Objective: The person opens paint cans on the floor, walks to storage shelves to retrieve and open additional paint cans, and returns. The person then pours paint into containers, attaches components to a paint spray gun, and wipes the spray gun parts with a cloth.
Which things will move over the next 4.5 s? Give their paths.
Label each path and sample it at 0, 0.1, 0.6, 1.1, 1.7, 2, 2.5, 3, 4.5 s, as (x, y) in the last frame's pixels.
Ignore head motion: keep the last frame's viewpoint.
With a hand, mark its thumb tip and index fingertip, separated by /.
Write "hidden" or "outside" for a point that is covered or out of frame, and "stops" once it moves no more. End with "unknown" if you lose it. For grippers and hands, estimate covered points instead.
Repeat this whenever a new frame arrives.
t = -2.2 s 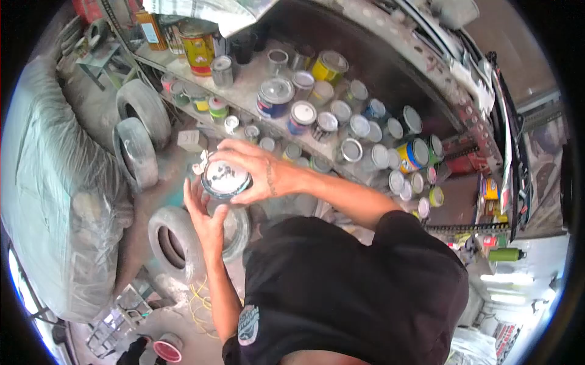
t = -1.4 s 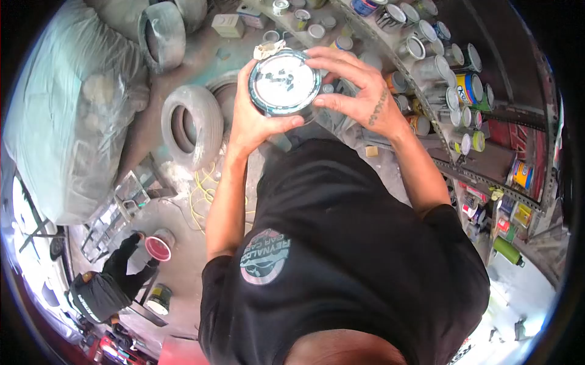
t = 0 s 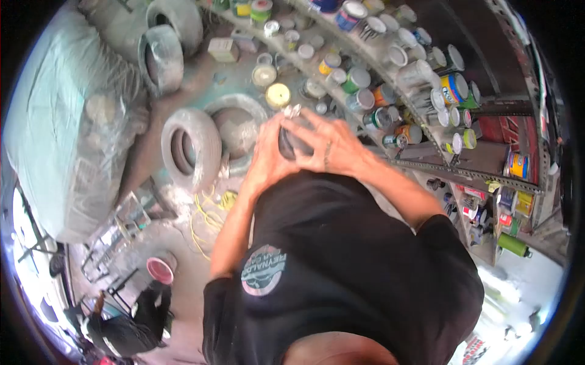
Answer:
small can of dark paint: (292, 141) (290, 142) (289, 136) (283, 135) (276, 135) (268, 138) (253, 149) (257, 151) (203, 91)
round paint can lid: (302, 139) (297, 137) (296, 128) (290, 122) (284, 117) (266, 126) (254, 141) (253, 151) (201, 88)
crumpled strip of masking tape: (292, 111) (291, 110) (279, 106) (270, 107) (261, 110) (254, 112) (242, 117) (234, 130) outside
left hand: (303, 157)/(283, 112) (303, 158)/(283, 112) (301, 165)/(271, 110) (296, 166)/(262, 111) (290, 164)/(256, 113) (286, 167)/(247, 116) (280, 167)/(236, 124) (279, 177)/(236, 129) (234, 96)/(186, 102)
right hand: (303, 151)/(285, 121) (304, 148)/(287, 122) (301, 132)/(293, 118) (289, 122)/(287, 113) (282, 116)/(280, 109) (273, 127)/(270, 118) (263, 156)/(257, 134) (243, 136)/(235, 124) outside

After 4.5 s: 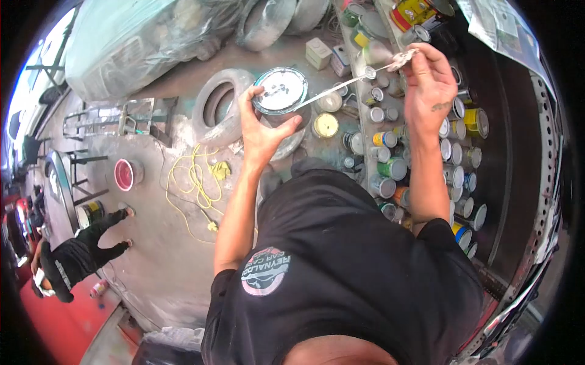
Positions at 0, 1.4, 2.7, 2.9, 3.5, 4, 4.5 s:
small can of dark paint: (279, 93) (192, 212) (125, 274) (124, 281) (105, 296) (94, 292) (84, 293)
round paint can lid: (280, 89) (191, 206) (118, 277) (118, 284) (97, 299) (82, 293) (77, 286)
left hand: (298, 120)/(259, 89) (213, 222)/(172, 207) (127, 268)/(121, 276) (127, 277)/(120, 282) (109, 296)/(102, 295) (96, 290)/(92, 292) (85, 291)/(83, 296)
right hand: (417, 53)/(413, 43) (221, 219)/(203, 198) (123, 274)/(122, 275) (123, 283)/(122, 282) (95, 299)/(97, 296) (78, 290)/(81, 289) (74, 283)/(76, 282)

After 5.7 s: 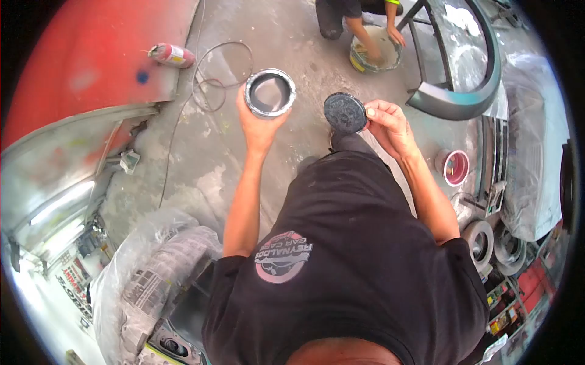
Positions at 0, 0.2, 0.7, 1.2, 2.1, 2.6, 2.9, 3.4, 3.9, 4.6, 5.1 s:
small can of dark paint: (270, 94) (253, 70) (238, 32) (202, 21) outside outside outside hidden hidden hidden hidden
round paint can lid: (345, 113) (345, 76) (299, 31) (244, 16) outside outside hidden hidden hidden hidden hidden
left hand: (290, 109)/(247, 82) (275, 82)/(233, 66) (254, 43)/(223, 27) (212, 30)/(191, 19) outside outside outside unknown
right hand: (370, 111)/(362, 112) (370, 73)/(362, 74) (321, 27)/(315, 30) (259, 9)/(257, 13) outside unknown

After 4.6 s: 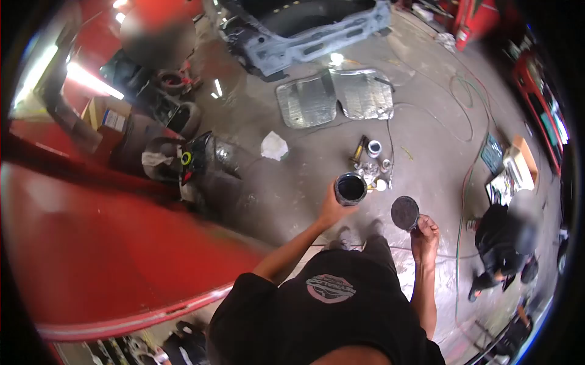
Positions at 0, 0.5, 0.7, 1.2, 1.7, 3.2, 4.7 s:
small can of dark paint: (350, 189) (324, 168) (309, 155) (264, 126) (271, 134) (413, 90) (380, 137)
round paint can lid: (405, 213) (390, 153) (370, 149) (315, 131) (310, 134) (435, 80) (363, 134)
left hand: (356, 206)/(338, 178) (339, 185)/(314, 167) (326, 173)/(303, 156) (280, 149)/(265, 126) (279, 155)/(265, 134) (423, 108)/(402, 101) (385, 137)/(374, 144)
right hand: (423, 220)/(415, 217) (408, 150)/(400, 151) (386, 144)/(379, 146) (327, 126)/(322, 128) (321, 131)/(316, 135) (442, 73)/(440, 77) (361, 127)/(360, 129)

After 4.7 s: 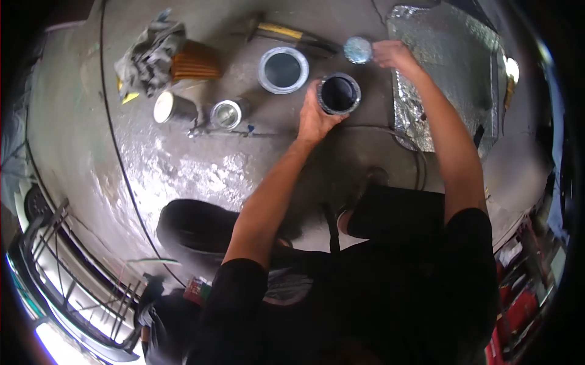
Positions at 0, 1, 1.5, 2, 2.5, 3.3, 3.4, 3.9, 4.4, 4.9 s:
metal spray gun with cup: (187, 117) (180, 129) (182, 152) (223, 191) (267, 147) (296, 103) (298, 96) (336, 47) (333, 49) (328, 55)
round metal spray cup lid: (165, 107) (165, 114) (163, 149) (200, 178) (236, 139) (192, 114) (189, 112) (201, 111) (204, 109) (192, 113)
left hand: (347, 115)/(319, 78) (176, 126)/(156, 106) (175, 162)/(156, 136) (217, 199)/(183, 154) (256, 171)/(220, 113) (176, 161)/(190, 81) (169, 154)/(185, 81) (195, 139)/(198, 86) (198, 136)/(200, 89) (184, 140)/(189, 94)
right hand: (377, 46)/(372, 47) (238, 142)/(231, 129) (219, 166)/(210, 150) (288, 190)/(260, 161) (319, 158)/(287, 132) (325, 129)/(306, 103) (328, 124)/(310, 98) (361, 80)/(351, 54) (374, 82)/(357, 53) (378, 86)/(356, 56)

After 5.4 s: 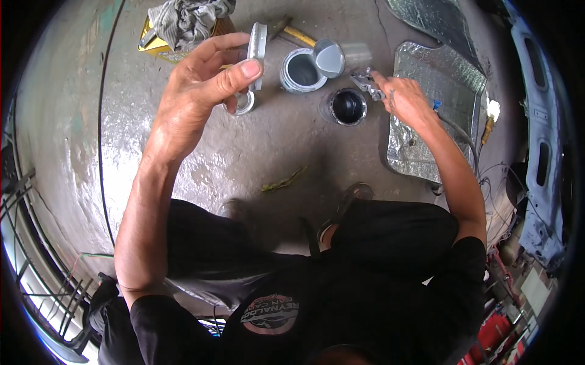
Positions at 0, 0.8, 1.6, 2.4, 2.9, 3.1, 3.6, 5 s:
metal spray gun with cup: (352, 68) (349, 65) (343, 68) (343, 66) (346, 61) (347, 61) (350, 61) (368, 52)
round metal spray cup lid: (258, 57) (259, 60) (260, 61) (261, 59) (267, 59) (268, 60) (271, 62) (325, 88)
left hand: (264, 67)/(249, 44) (262, 74)/(246, 48) (263, 75)/(247, 50) (265, 71)/(250, 50) (274, 71)/(255, 52) (276, 70)/(256, 52) (278, 71)/(259, 50) (338, 96)/(316, 66)
right hand: (390, 98)/(378, 72) (390, 88)/(379, 70) (378, 98)/(368, 77) (368, 97)/(364, 78) (364, 95)/(362, 78) (364, 94)/(362, 77) (367, 94)/(363, 76) (383, 100)/(378, 77)

